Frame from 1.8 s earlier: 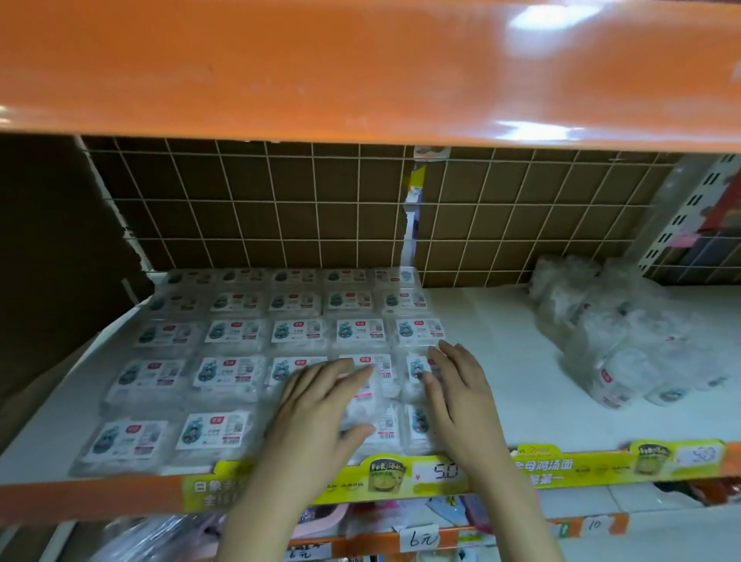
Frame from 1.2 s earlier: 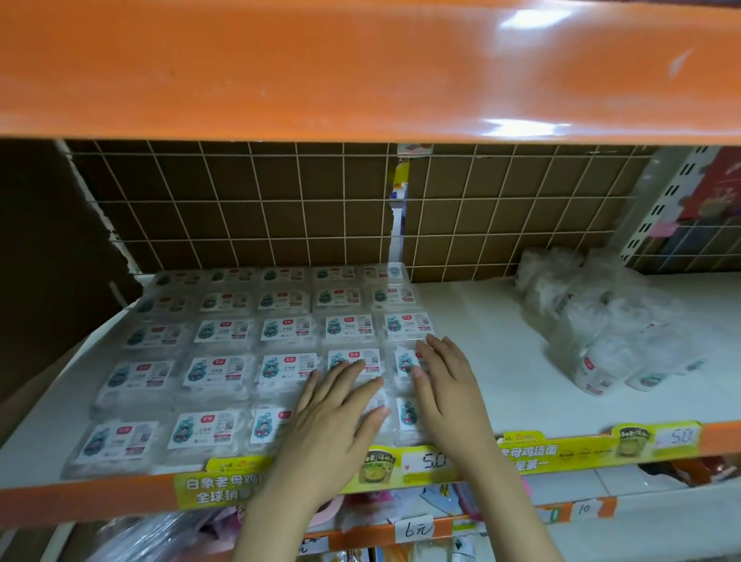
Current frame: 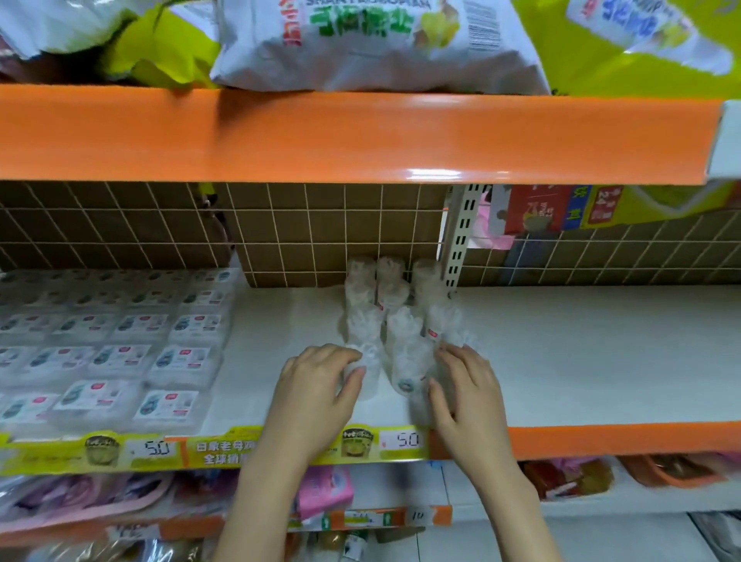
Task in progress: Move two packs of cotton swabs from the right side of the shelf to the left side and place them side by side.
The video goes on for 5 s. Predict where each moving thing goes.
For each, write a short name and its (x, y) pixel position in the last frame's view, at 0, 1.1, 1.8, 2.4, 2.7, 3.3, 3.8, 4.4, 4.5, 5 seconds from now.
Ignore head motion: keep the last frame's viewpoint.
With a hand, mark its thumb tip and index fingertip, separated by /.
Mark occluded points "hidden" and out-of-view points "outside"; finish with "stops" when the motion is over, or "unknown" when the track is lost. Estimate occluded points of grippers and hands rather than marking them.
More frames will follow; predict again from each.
left hand: (359, 368)/(357, 366) (634, 370)/(601, 367) (639, 367)/(603, 366) outside outside/(732, 374) outside outside outside outside outside
right hand: (433, 379)/(434, 353) (674, 370)/(652, 346) (696, 373)/(677, 353) outside outside outside outside outside outside outside

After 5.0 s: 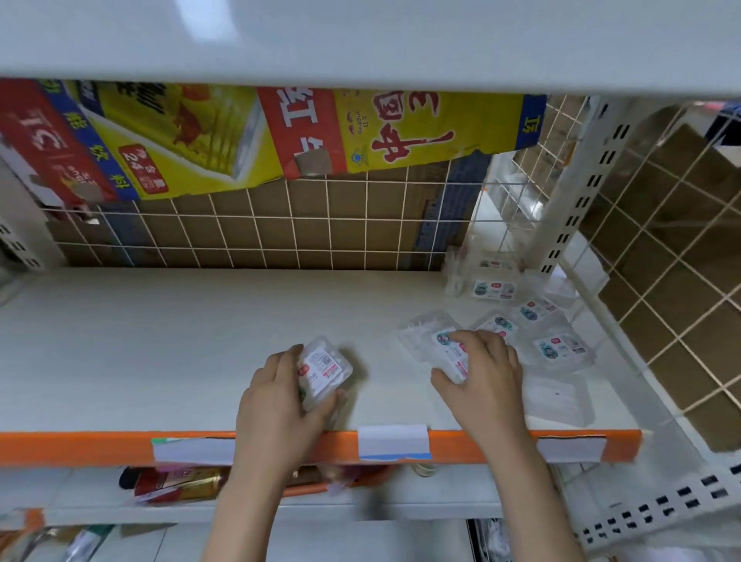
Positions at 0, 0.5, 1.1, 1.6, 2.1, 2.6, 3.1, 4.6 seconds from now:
clear plastic cotton swab box: (321, 371) (103, 351) (71, 327) outside outside outside outside outside
clear plastic cotton swab box: (454, 353) (250, 334) (203, 315) (112, 311) outside outside outside outside
left hand: (339, 390)/(304, 348) (99, 376)/(63, 330) (59, 342)/(28, 307) outside outside outside outside outside
right hand: (440, 378)/(449, 342) (229, 357)/(248, 310) (183, 333)/(211, 285) (116, 340)/(101, 280) outside outside outside outside

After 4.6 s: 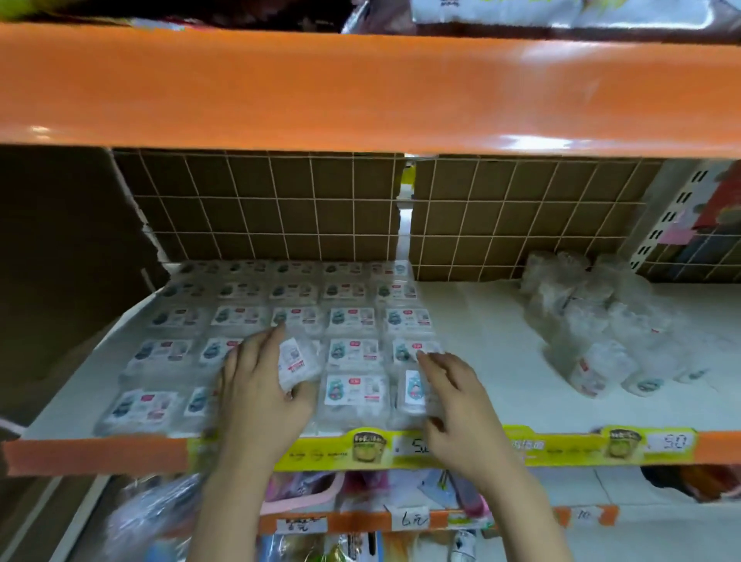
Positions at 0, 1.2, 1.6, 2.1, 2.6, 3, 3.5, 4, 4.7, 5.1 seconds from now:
clear plastic cotton swab box: (292, 363) (287, 400) (286, 398) (272, 396) (272, 396) (272, 396) hidden hidden hidden hidden
left hand: (304, 382)/(284, 327) (274, 402)/(303, 350) (279, 383)/(297, 364) (373, 364)/(371, 348) (624, 403)/(568, 376) (571, 372)/(539, 357) (679, 332)/(621, 327) outside outside outside
right hand: (436, 419)/(418, 358) (354, 355)/(360, 330) (352, 350)/(358, 332) (461, 357)/(456, 319) (710, 398)/(669, 369) (705, 394)/(683, 366) outside outside outside outside

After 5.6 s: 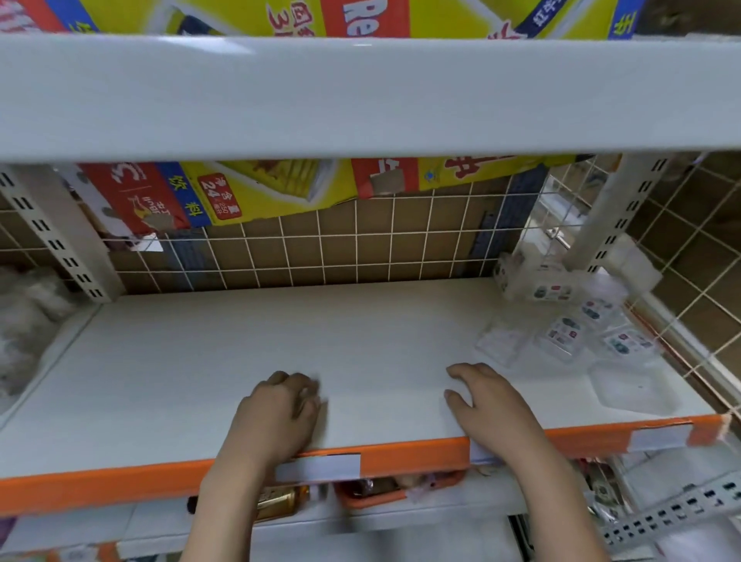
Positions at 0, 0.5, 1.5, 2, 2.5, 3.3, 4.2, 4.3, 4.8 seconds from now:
clear plastic cotton swab box: (502, 342) (502, 342) (508, 333) (458, 348) (446, 357) (400, 358) (166, 381) (166, 377) (159, 362)
clear plastic cotton swab box: (550, 285) (550, 285) (550, 285) (550, 285) (529, 274) (482, 299) (290, 371) (286, 373) (275, 354)
left hand: (317, 395)/(313, 381) (322, 391)/(316, 373) (527, 351)/(492, 307) (478, 358)/(447, 335) (469, 361)/(435, 341) (428, 375)/(382, 342) (167, 393)/(146, 371) (174, 388)/(142, 375) (185, 378)/(151, 332)
right hand: (446, 383)/(443, 357) (464, 390)/(460, 362) (605, 364)/(598, 335) (536, 292)/(535, 269) (525, 262)/(519, 246) (511, 294)/(516, 250) (283, 378)/(283, 337) (277, 379)/(279, 337) (258, 380)/(269, 329)

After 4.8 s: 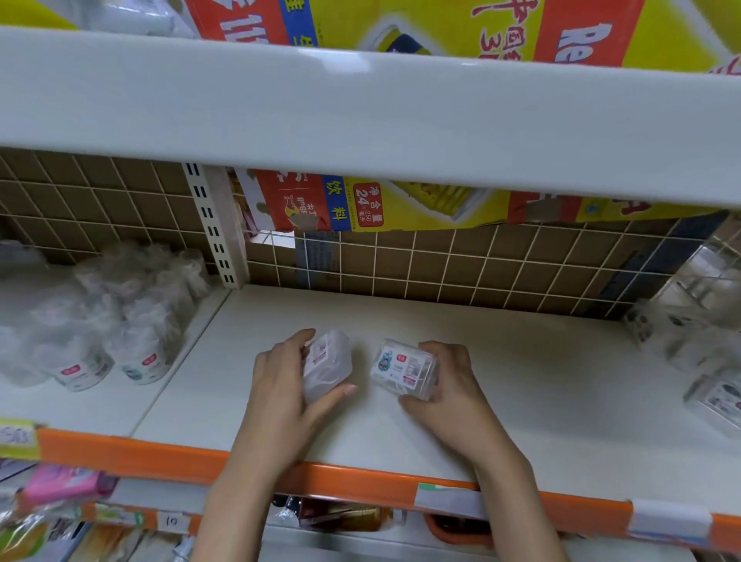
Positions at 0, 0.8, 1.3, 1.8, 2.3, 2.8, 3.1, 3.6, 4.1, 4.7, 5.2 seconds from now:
clear plastic cotton swab box: (325, 364) outside outside outside outside outside outside outside outside outside outside
clear plastic cotton swab box: (404, 370) (156, 314) (126, 308) outside outside outside outside outside outside outside outside
left hand: (360, 387)/(317, 332) (82, 320)/(78, 273) (35, 323)/(31, 279) outside outside outside outside outside outside outside outside
right hand: (403, 396)/(414, 345) (176, 321)/(178, 294) (141, 325)/(136, 298) outside outside outside outside outside outside outside outside

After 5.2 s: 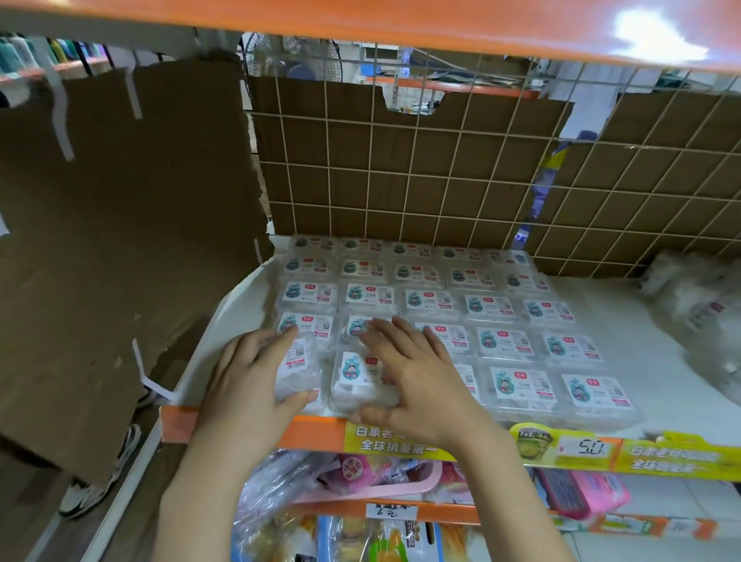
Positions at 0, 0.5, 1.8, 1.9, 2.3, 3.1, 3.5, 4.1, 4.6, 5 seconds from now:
clear plastic cotton swab box: (292, 366) (300, 369) (489, 395) (489, 395) hidden hidden hidden hidden hidden hidden
left hand: (312, 387)/(294, 319) (325, 352)/(308, 301) outside/(698, 373) outside/(707, 381) outside/(727, 338) outside outside outside outside outside
right hand: (348, 410)/(356, 324) (417, 342)/(421, 321) outside outside outside outside outside outside outside outside

